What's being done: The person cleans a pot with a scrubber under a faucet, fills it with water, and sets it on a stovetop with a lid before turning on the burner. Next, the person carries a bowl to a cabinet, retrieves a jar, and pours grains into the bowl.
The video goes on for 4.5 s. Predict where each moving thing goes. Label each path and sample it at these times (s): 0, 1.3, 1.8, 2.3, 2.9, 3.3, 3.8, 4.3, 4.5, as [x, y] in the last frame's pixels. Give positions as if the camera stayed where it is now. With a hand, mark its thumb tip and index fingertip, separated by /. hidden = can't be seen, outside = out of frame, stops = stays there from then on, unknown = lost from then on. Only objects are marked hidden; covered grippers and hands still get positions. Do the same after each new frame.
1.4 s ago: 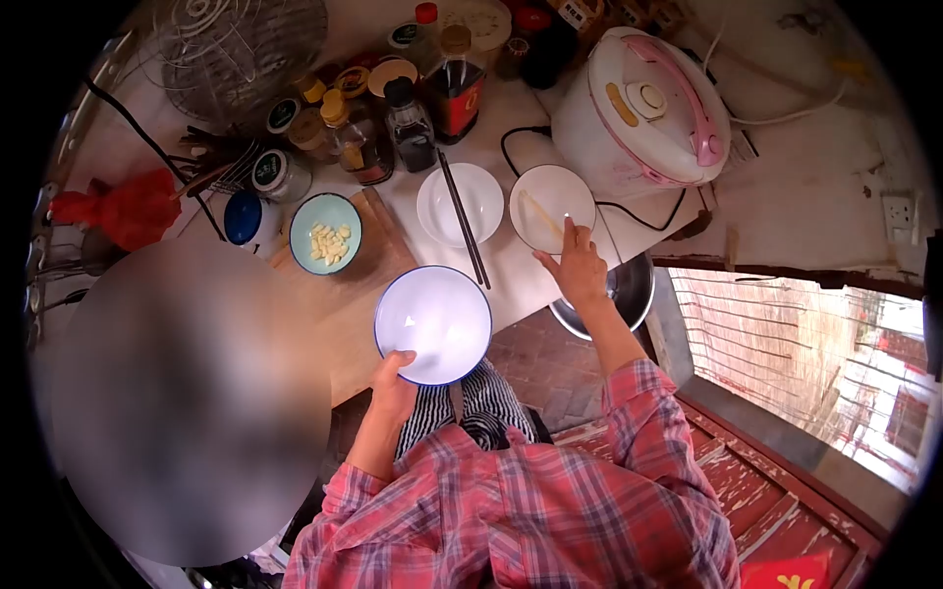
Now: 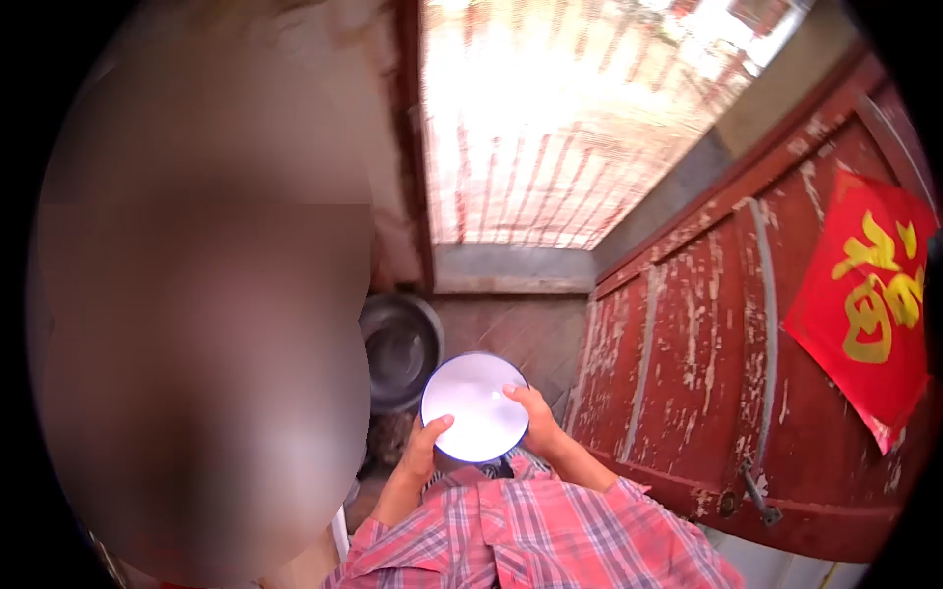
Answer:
white enamel bowl with blue rim: [474, 406] [666, 113] [662, 79] [675, 97] [725, 120] [760, 136] [788, 154] [805, 159] [810, 162]
slatted bamboo door curtain: [567, 118] [659, 69] [594, 15] [596, 39] hidden hidden hidden hidden hidden
left hand: [446, 420]/[451, 398] [661, 93]/[658, 107] [623, 49]/[632, 43] [631, 24]/[632, 12] [725, 113]/[720, 119] [759, 128]/[756, 131] [787, 147]/[784, 150] [803, 154]/[801, 156] [810, 157]/[808, 159]
right hand: [511, 387]/[487, 387] [677, 124]/[673, 124] [674, 87]/[667, 88] [685, 104]/[680, 104] [732, 126]/[728, 127] [764, 140]/[760, 142] [791, 157]/[787, 159] [808, 162]/[804, 163] [812, 165]/[809, 166]

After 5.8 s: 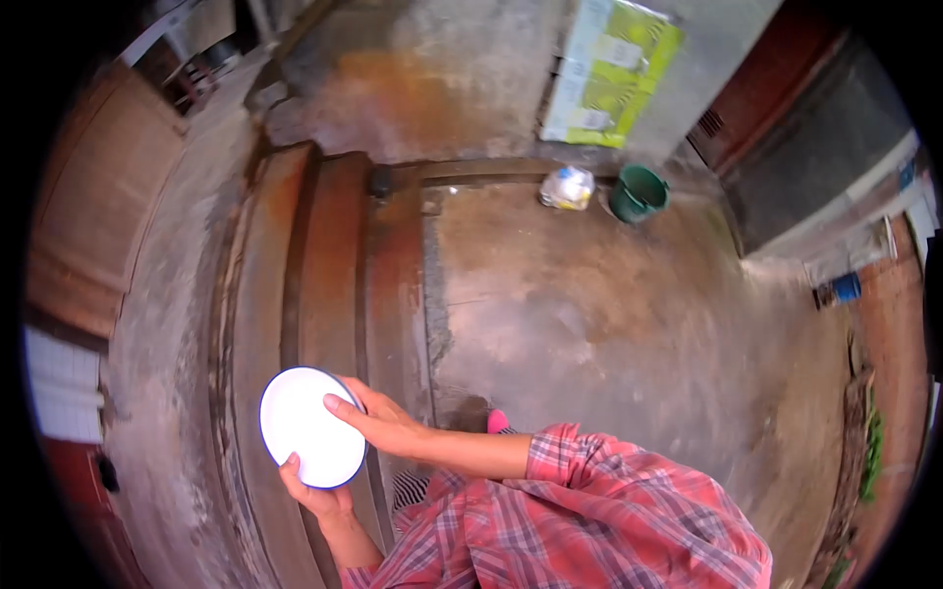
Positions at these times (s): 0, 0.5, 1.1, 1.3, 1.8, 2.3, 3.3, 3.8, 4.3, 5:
white enamel bowl with blue rim: [314, 427] [526, 172] [555, 89] [569, 89] [574, 84] [568, 83] [370, 309] [162, 465] hidden hidden
left hand: [290, 455]/[292, 422] [505, 169]/[494, 173] [551, 84]/[532, 93] [568, 83]/[549, 94] [574, 79]/[557, 92] [570, 77]/[553, 90] [390, 322]/[382, 341] [158, 487]/[186, 492] unknown
right hand: [330, 396]/[329, 381] [560, 153]/[532, 165] [571, 76]/[553, 90] [580, 76]/[564, 92] [581, 73]/[567, 89] [573, 73]/[560, 88] [346, 279]/[352, 302] [140, 437]/[167, 451] unknown

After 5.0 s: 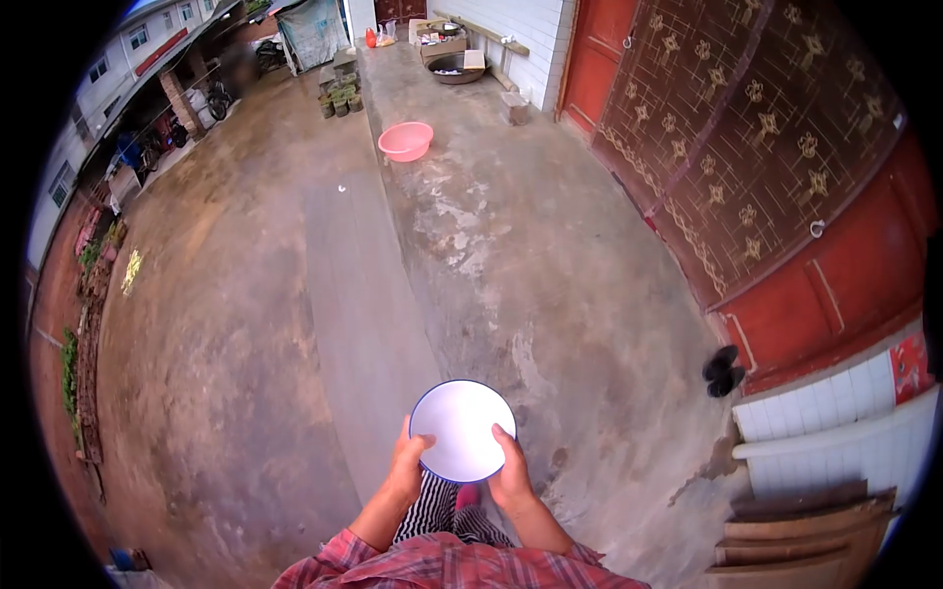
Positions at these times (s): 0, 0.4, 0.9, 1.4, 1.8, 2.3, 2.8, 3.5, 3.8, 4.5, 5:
white enamel bowl with blue rim: [463, 430] [544, 218] [650, 123] [707, 83] [726, 78] [754, 85] [753, 80] [734, 69] [727, 62] [687, 36] [666, 32]
brown mesh curtain with gold pattern: [729, 140] [729, 140] [729, 140] [729, 140] [772, 144] [792, 248] hidden hidden hidden hidden hidden
left hand: [429, 438]/[434, 416] [514, 217]/[514, 218] [630, 115]/[627, 121] [695, 76]/[693, 86] [714, 70]/[713, 76] [744, 77]/[744, 82] [745, 73]/[744, 79] [728, 65]/[726, 67] [721, 59]/[719, 63] [685, 38]/[682, 40] [663, 33]/[662, 37]
right hand: [497, 427]/[482, 417] [575, 221]/[558, 225] [672, 132]/[660, 137] [726, 88]/[714, 97] [740, 78]/[737, 77] [821, 134]/[827, 132] [806, 151]/[806, 151] [742, 72]/[737, 77] [734, 62]/[729, 67] [692, 33]/[688, 39] [669, 30]/[667, 36]

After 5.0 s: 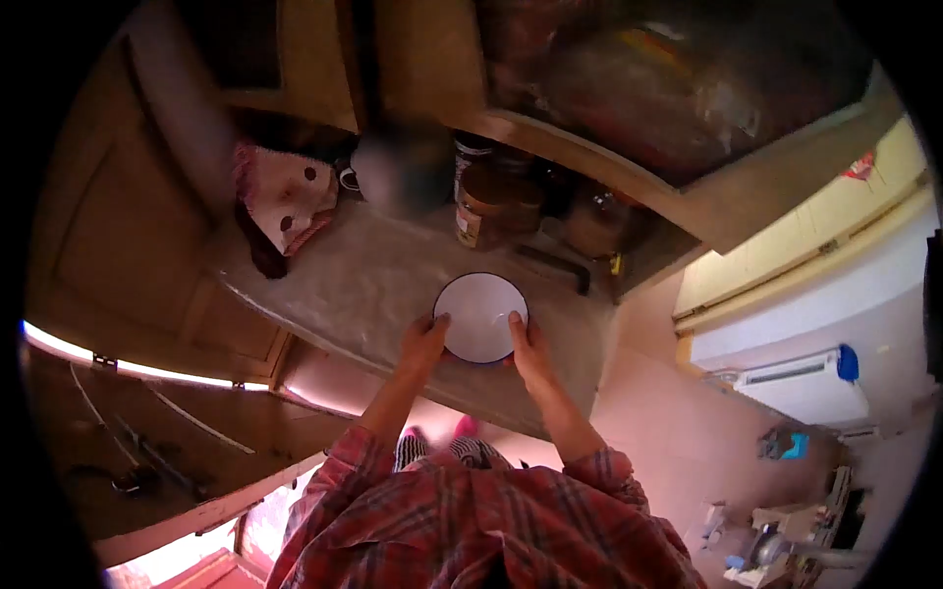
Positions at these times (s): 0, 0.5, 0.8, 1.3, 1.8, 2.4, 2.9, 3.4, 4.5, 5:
white enamel bowl with blue rim: [480, 317] [475, 307] [475, 307] [475, 307] [475, 307] [475, 307] [475, 307] [475, 307] [475, 307] [474, 337]
wooden cabinet door with glass pane: [634, 96] [634, 96] [634, 96] [634, 96] [672, 42] [898, 361] [897, 354] [909, 335] [715, 104] [715, 104]
wooden cabinet door with glass pane: [258, 52] [258, 52] [258, 52] [258, 52] outside [267, 6] [164, 120] [154, 109] [281, 42] [281, 42]
left hand: [443, 315]/[447, 318] [413, 287]/[416, 288] [341, 271]/[349, 268] [250, 318]/[268, 330] [271, 135]/[299, 134] [218, 163]/[242, 149] [169, 227]/[191, 207] [173, 211]/[199, 189] [251, 247]/[262, 246] [270, 309]/[279, 314]
right hand: [513, 310]/[508, 319] [534, 300]/[531, 300] [505, 245]/[499, 238] [441, 137]/[442, 131] [510, 126]/[506, 143] [592, 444]/[560, 365] [647, 485]/[637, 427] [641, 471]/[627, 409] [503, 334]/[537, 337] [483, 372]/[492, 370]

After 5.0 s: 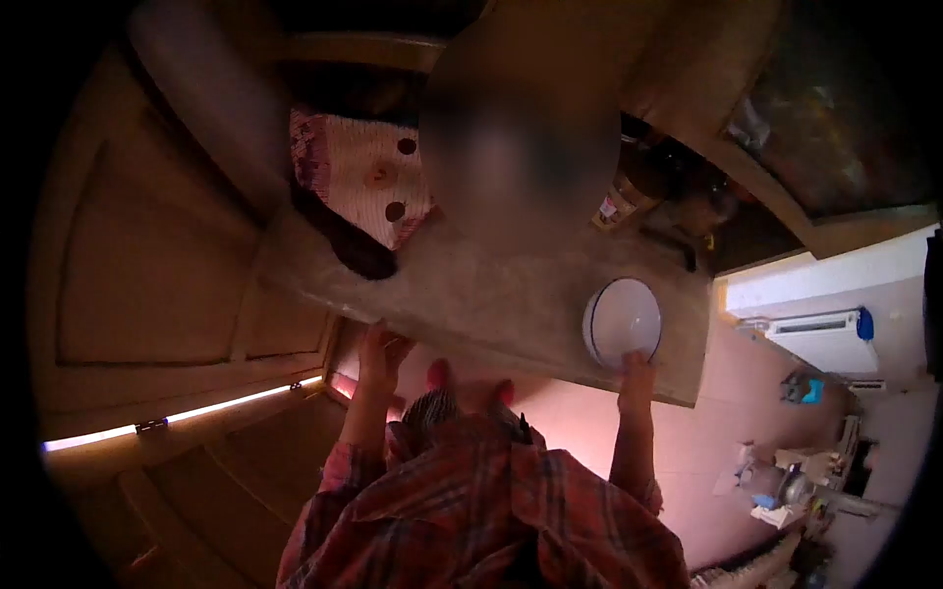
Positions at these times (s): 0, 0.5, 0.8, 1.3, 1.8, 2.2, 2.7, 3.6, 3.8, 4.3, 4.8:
white enamel bowl with blue rim: [622, 322] [610, 368] [660, 288] [684, 224] [705, 217] [706, 200] [694, 197] [723, 209] [718, 203] [713, 196] [711, 192]
jar with silver lid: hidden hidden hidden hidden [444, 200] [444, 200] [444, 200] [444, 200] [444, 200] [426, 201] [384, 197]
hinged wooden countertop lid: [486, 302] [485, 274] [442, 209] [412, 158] [429, 152] [439, 147] [422, 129] [434, 150] [434, 149] [447, 142] [424, 138]
left hand: [379, 319]/[388, 321] [368, 294]/[365, 278] [378, 199]/[377, 203] [349, 173]/[357, 172] [383, 248]/[389, 238] [369, 274]/[372, 271] [396, 210]/[391, 188] [423, 291]/[431, 287] [446, 264]/[451, 242] [440, 221]/[416, 181] [404, 214]/[379, 187]
right hand: [627, 354]/[628, 349] [618, 395]/[624, 387] [659, 337]/[676, 321] [694, 280]/[708, 261] [725, 258]/[732, 253] [734, 237]/[734, 236] [714, 241]/[728, 232] [737, 235]/[761, 233] [729, 224]/[753, 227] [724, 210]/[744, 220] [728, 212]/[743, 221]

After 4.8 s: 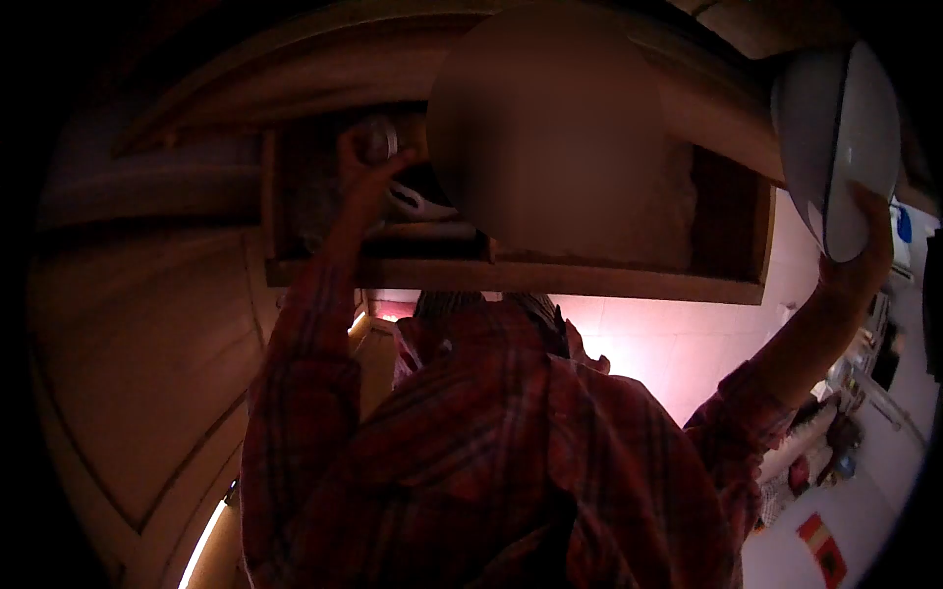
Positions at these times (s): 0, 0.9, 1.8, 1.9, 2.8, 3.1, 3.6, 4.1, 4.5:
white enamel bowl with blue rim: [838, 147] [772, 253] [647, 290] [660, 300] [760, 248] stops
jar with silver lid: [377, 141] [356, 309] [495, 333] [569, 289] [643, 227] [681, 256] [718, 270] [680, 356] [586, 485]
hinged wooden countertop lid: [427, 66] [486, 199] [547, 180] stops
left hand: [411, 153]/[365, 129] [396, 338]/[333, 251] [514, 361]/[474, 256] [568, 318]/[555, 214] [637, 262]/[603, 183] [642, 265]/[641, 202] [675, 294]/[659, 207] [693, 363]/[637, 329] [616, 483]/[558, 465]
right hand: [859, 188]/[854, 175] [781, 293]/[776, 277] [668, 311]/[662, 294] [681, 316]/[674, 296] [719, 280]/[744, 243] [663, 257]/[731, 221] [717, 311]/[756, 234] [739, 386]/[758, 307] outside

